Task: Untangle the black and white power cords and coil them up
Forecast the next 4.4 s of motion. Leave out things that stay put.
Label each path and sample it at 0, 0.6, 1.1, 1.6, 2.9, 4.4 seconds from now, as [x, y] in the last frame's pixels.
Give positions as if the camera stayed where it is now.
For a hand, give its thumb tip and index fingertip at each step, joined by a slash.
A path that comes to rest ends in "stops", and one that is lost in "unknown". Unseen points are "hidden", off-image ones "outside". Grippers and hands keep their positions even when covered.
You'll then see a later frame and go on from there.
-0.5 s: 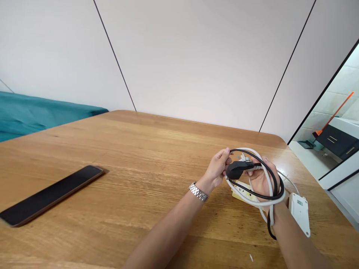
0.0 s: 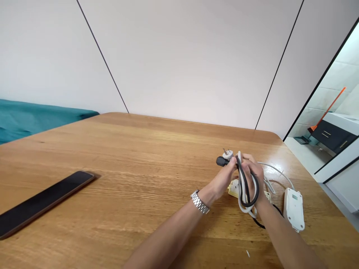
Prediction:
cream power strip with black cord: [242, 191] [248, 195] [248, 194] [240, 190] [223, 178] [144, 143]
white power strip with white cord: [294, 209] [285, 214] [291, 211] [254, 192] [258, 200] [166, 142]
left hand: [235, 156]/[245, 156] [226, 150]/[226, 151] [233, 159]/[233, 161] [251, 168]/[244, 164] [255, 231]/[259, 185] [214, 181]/[211, 185]
right hand: [241, 162]/[232, 162] [241, 180]/[236, 170] [280, 193]/[279, 182] [241, 204]/[243, 178] [264, 180]/[259, 174] [252, 182]/[254, 191]

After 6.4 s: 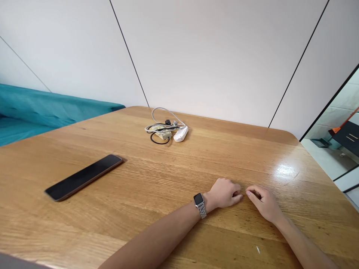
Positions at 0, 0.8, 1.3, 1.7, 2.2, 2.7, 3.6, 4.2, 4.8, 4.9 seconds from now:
cream power strip with black cord: [162, 134] [162, 134] [162, 134] [162, 134] [162, 134] [162, 134] [184, 151] [222, 181] stops
white power strip with white cord: [181, 134] [181, 134] [181, 134] [181, 134] [181, 134] [181, 134] [206, 150] [253, 181] [253, 187] [255, 187]
left hand: [241, 197]/[234, 197] [240, 195]/[232, 197] [227, 182]/[217, 188] [203, 168]/[200, 161] [203, 165]/[199, 157] [182, 143]/[176, 135] [215, 169]/[209, 157] [214, 151]/[212, 149] [214, 158]/[218, 147] [217, 157]/[220, 147]
right hand: [247, 191]/[246, 197] [254, 182]/[258, 195] [264, 174]/[267, 186] [266, 175]/[272, 167] [261, 176]/[268, 169] [261, 173]/[266, 168] [260, 174]/[266, 168] [266, 163]/[264, 168] [237, 170]/[239, 173] [239, 168]/[239, 169]

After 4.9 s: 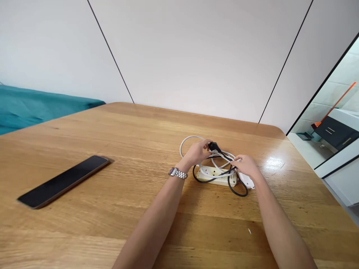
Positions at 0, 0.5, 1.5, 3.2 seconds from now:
white power strip with white cord: [246, 179] [245, 179] [247, 176] [251, 169]
left hand: [210, 153]/[212, 143] [213, 156]/[213, 146] [228, 166]/[231, 157] [232, 222]/[242, 191]
right hand: [231, 162]/[232, 164] [233, 165]/[231, 164] [234, 153]/[233, 157] [267, 151]/[279, 136]

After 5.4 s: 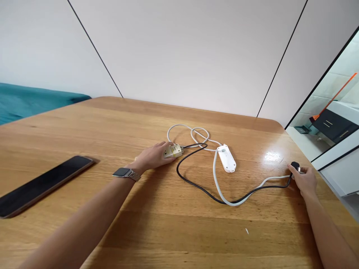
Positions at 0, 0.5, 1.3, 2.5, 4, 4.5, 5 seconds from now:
cream power strip with black cord: [168, 152] [158, 157] [156, 158] [156, 168] [124, 182] [121, 180] [173, 115]
left hand: [175, 157]/[174, 147] [183, 156]/[181, 146] [180, 145]/[167, 156] [156, 115]/[149, 119] [167, 98]/[169, 147] [147, 94]/[166, 143] unknown
right hand: [288, 164]/[298, 169] [288, 166]/[295, 165] [272, 162]/[287, 159] [227, 207]/[239, 200] [245, 128]/[238, 139] [226, 133]/[224, 148] [201, 152]/[201, 164]

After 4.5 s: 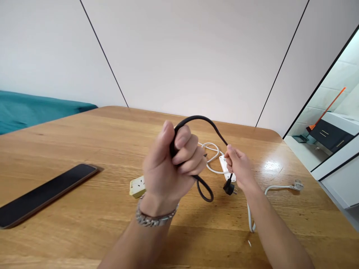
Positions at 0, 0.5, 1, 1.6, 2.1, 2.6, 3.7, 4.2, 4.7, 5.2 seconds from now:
cream power strip with black cord: [140, 185] [186, 129] [171, 175] [157, 179] [157, 179] [154, 180] [167, 187] [182, 193] [219, 190] [193, 183]
left hand: [173, 114]/[184, 152] [150, 127]/[194, 161] [198, 143]/[194, 163] [237, 151]/[239, 171] unknown
right hand: [230, 143]/[227, 156] [207, 161]/[205, 173] [266, 133]/[257, 145] [246, 196]/[262, 207] [159, 255]/[168, 218] [241, 144]/[237, 154] [194, 192]/[197, 195] [244, 137]/[220, 147] [263, 135]/[216, 149] [176, 205]/[189, 169]

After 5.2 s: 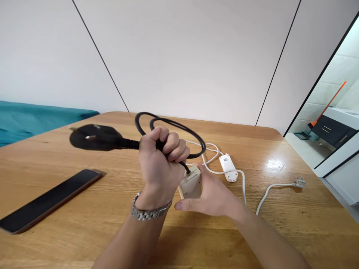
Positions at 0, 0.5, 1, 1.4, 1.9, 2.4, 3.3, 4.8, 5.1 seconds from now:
cream power strip with black cord: [191, 185] [213, 184] [228, 168] [241, 176] [218, 150] [214, 142] [264, 145] [284, 156] [285, 157]
left hand: [168, 124]/[158, 145] [159, 111]/[149, 143] [186, 122]/[176, 144] [237, 187]/[238, 167] [219, 153]/[217, 149] [216, 142]/[215, 141] [251, 141]/[251, 148] [200, 135]/[201, 137] [215, 143]/[216, 145]
right hand: [174, 207]/[187, 171] [209, 200]/[210, 177] [239, 168]/[243, 150] [247, 149]/[260, 138] [228, 149]/[230, 137] [219, 149]/[219, 149] [271, 148]/[271, 153] [261, 159]/[262, 159] [266, 150]/[266, 154]

